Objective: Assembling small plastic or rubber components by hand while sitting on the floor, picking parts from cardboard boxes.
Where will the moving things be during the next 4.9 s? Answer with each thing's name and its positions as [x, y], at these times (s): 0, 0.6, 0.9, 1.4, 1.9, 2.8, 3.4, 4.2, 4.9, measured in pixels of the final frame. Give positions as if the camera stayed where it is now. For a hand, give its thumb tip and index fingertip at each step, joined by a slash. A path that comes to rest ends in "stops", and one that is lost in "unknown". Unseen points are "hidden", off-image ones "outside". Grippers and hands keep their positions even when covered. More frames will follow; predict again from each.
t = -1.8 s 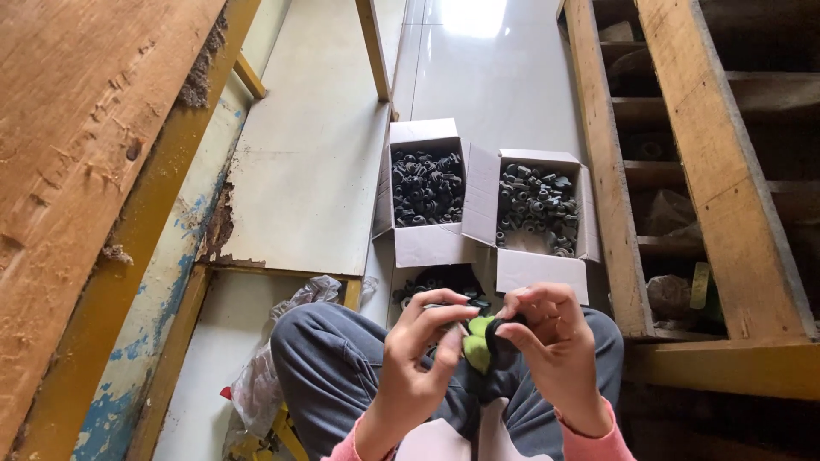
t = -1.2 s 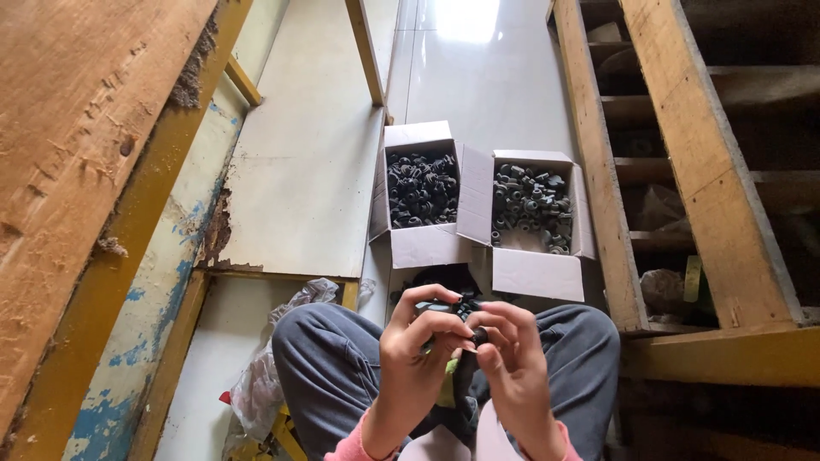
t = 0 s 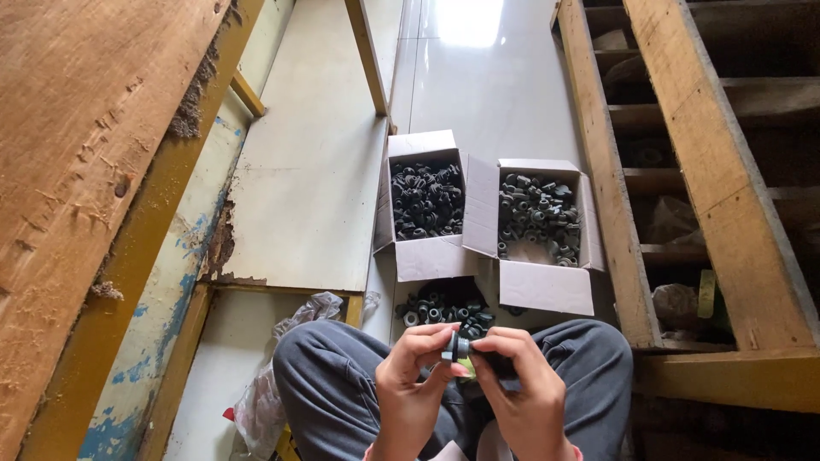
black and green cloth: [484, 366] [480, 366] [478, 361] [474, 371] [474, 380] [482, 374] [493, 371] [496, 373] [496, 353]
grey threaded plastic plug: [456, 347] [447, 353] [449, 348] [458, 345] [469, 355] [477, 359] [468, 371] [448, 360] [454, 356]
left hand: [460, 359]/[450, 338] [454, 364]/[444, 348] [453, 359]/[440, 347] [444, 364]/[439, 367] [446, 367]/[470, 356] [459, 367]/[479, 358] [474, 385]/[471, 354] [438, 373]/[440, 348] [453, 376]/[441, 342]
right hand: [474, 356]/[479, 347] [469, 377]/[474, 365] [467, 363]/[484, 334] [476, 361]/[497, 336] [478, 362]/[479, 322] [492, 371]/[498, 323] [492, 386]/[501, 366] [519, 355]/[512, 325] [542, 341]/[515, 331]

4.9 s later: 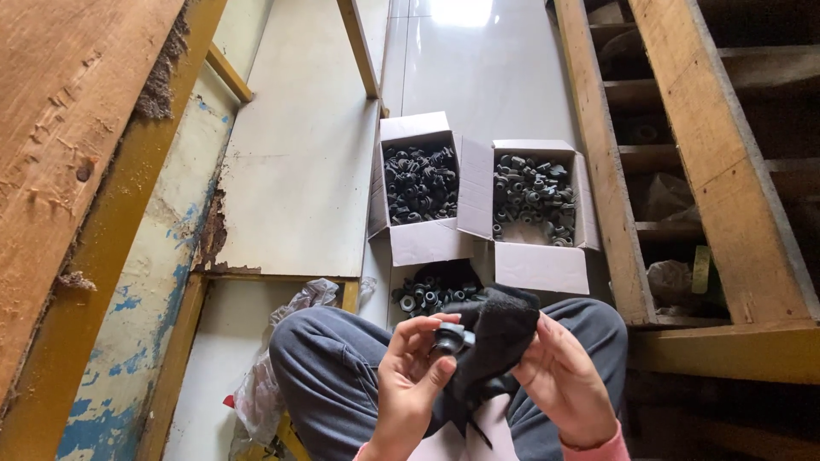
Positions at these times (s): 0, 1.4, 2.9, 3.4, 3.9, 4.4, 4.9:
black and green cloth: [493, 336] [462, 359] [457, 322] [478, 327] [450, 294] [455, 297] [460, 317]
grey threaded plastic plug: [451, 339] [448, 336] [460, 317] [447, 310] [446, 293] [448, 297] [460, 329]
left hand: [450, 360]/[438, 326] [462, 360]/[449, 343] [453, 328]/[461, 330] [432, 312]/[437, 316] [446, 298]/[444, 299] [442, 296]/[445, 307] [457, 332]/[462, 335]
right hand: [540, 322]/[512, 313] [477, 367]/[464, 359] [483, 325]/[481, 324] [498, 320]/[487, 317] [458, 325]/[463, 313] [461, 326]/[466, 315] [468, 361]/[475, 344]

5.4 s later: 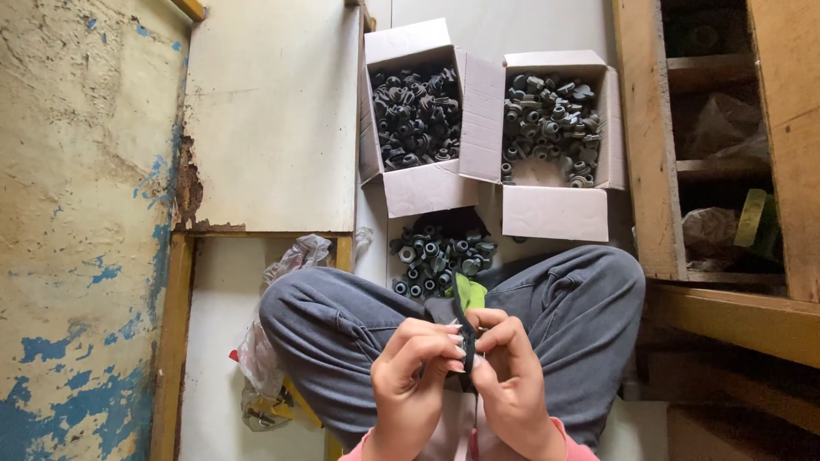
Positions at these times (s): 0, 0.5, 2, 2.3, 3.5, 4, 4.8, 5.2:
black and green cloth: [464, 314] [468, 322] hidden hidden [493, 285] [459, 315] [486, 328] [478, 305]
grey threaded plastic plug: hidden hidden hidden hidden [469, 288] [458, 336] [446, 306] [452, 338]
left hand: [454, 346]/[458, 357] [450, 333]/[455, 340] [568, 183]/[562, 183] [587, 179]/[565, 190] [474, 292]/[456, 294] [455, 336]/[449, 329] [445, 316]/[434, 307] [443, 339]/[452, 328]
right hand: [473, 358]/[480, 352] [478, 324]/[489, 328] [505, 254]/[487, 249] [505, 258]/[487, 250] [502, 291]/[486, 267] [479, 311]/[464, 298] [536, 350]/[520, 340] [483, 344]/[457, 332]

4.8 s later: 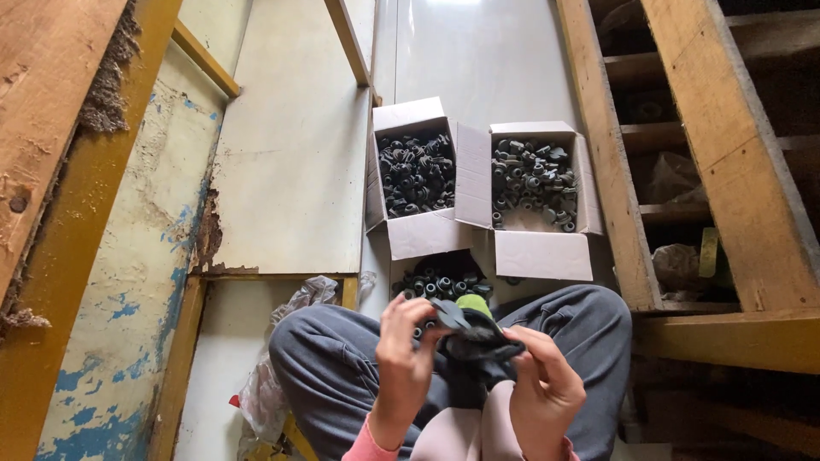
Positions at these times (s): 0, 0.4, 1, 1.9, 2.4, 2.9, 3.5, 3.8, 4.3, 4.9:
black and green cloth: [479, 330] [470, 304] [458, 324] [479, 341] [480, 336] [454, 319] [478, 332] [472, 329] [471, 327] [485, 332]
grey threaded plastic plug: [445, 314] [450, 339] [448, 350] [472, 343] [464, 353] [452, 351] [442, 329] [439, 329] [448, 335] [435, 312]
left hand: [444, 324]/[434, 314] [443, 341]/[450, 329] [445, 344]/[448, 343] [447, 353]/[437, 312] [454, 362]/[441, 356] [437, 342]/[437, 343] [431, 327]/[425, 327] [430, 332]/[418, 332] [434, 333]/[429, 332] [427, 318]/[416, 321]
right hand: [522, 347]/[508, 340] [476, 337]/[454, 327] [458, 354]/[462, 357] [492, 331]/[494, 333] [486, 339]/[489, 339] [471, 342]/[460, 334] [502, 325]/[506, 330] [464, 339]/[462, 333] [473, 335]/[471, 328] [518, 313]/[525, 312]

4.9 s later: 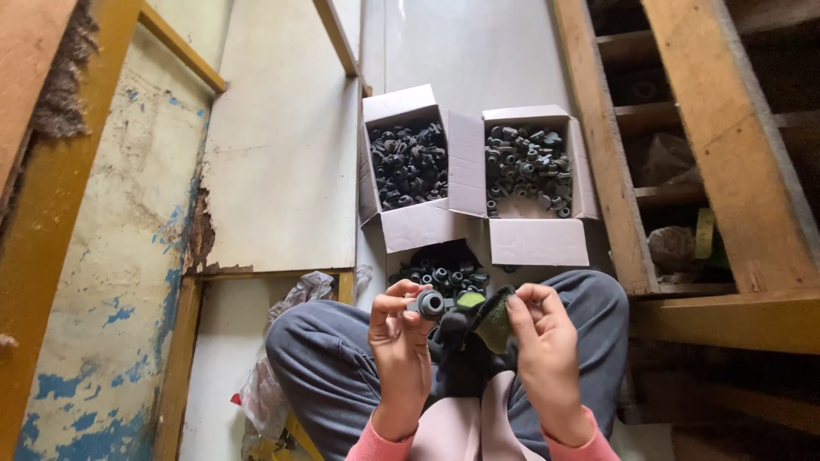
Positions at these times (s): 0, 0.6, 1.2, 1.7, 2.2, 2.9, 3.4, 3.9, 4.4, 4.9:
black and green cloth: [479, 323] [463, 326] [458, 327] [467, 324] [471, 327] [459, 326] [475, 341] [459, 328] stops
grey threaded plastic plug: [428, 305] [445, 305] [441, 303] [440, 314] [450, 334] [445, 339] [454, 340] [443, 333] stops
left hand: [419, 311]/[408, 315] [439, 324]/[430, 328] [435, 321]/[431, 322] [420, 328]/[418, 324] [426, 335]/[427, 336] [442, 334]/[442, 341] [446, 316]/[451, 323] [451, 348]/[446, 317] [454, 341]/[448, 315] [449, 339]/[443, 315]
right hand: [512, 303]/[519, 301] [471, 335]/[466, 333] [467, 336]/[473, 334] [484, 333]/[493, 331] [494, 335]/[487, 342] [474, 347]/[460, 344] [461, 360]/[473, 329] [476, 342]/[466, 323] [481, 341]/[474, 327] [469, 348]/[475, 324]

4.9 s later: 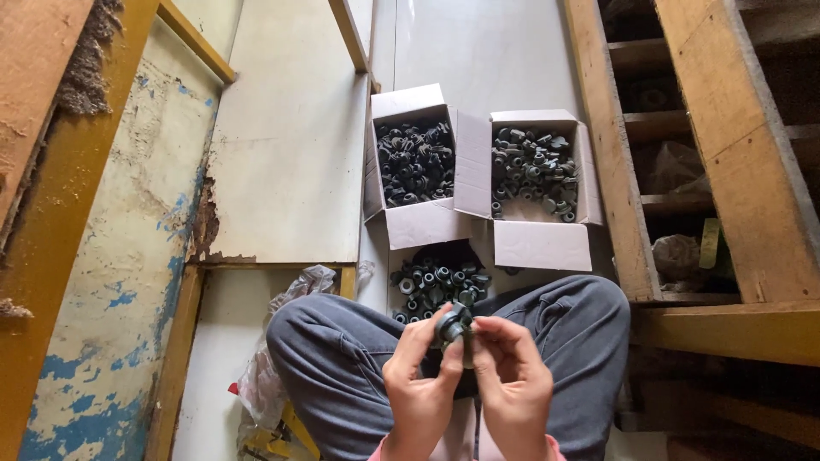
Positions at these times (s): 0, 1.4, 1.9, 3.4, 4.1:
grey threaded plastic plug: [452, 325] [442, 324] [448, 327] [448, 333] [452, 343]
left hand: [456, 337]/[451, 313] [447, 342]/[447, 328] [446, 341]/[452, 324] [454, 348]/[443, 333] [457, 360]/[448, 335]
right hand: [475, 347]/[481, 324] [468, 332]/[456, 312] [475, 335]/[470, 328] [484, 336]/[474, 329] [495, 340]/[482, 338]

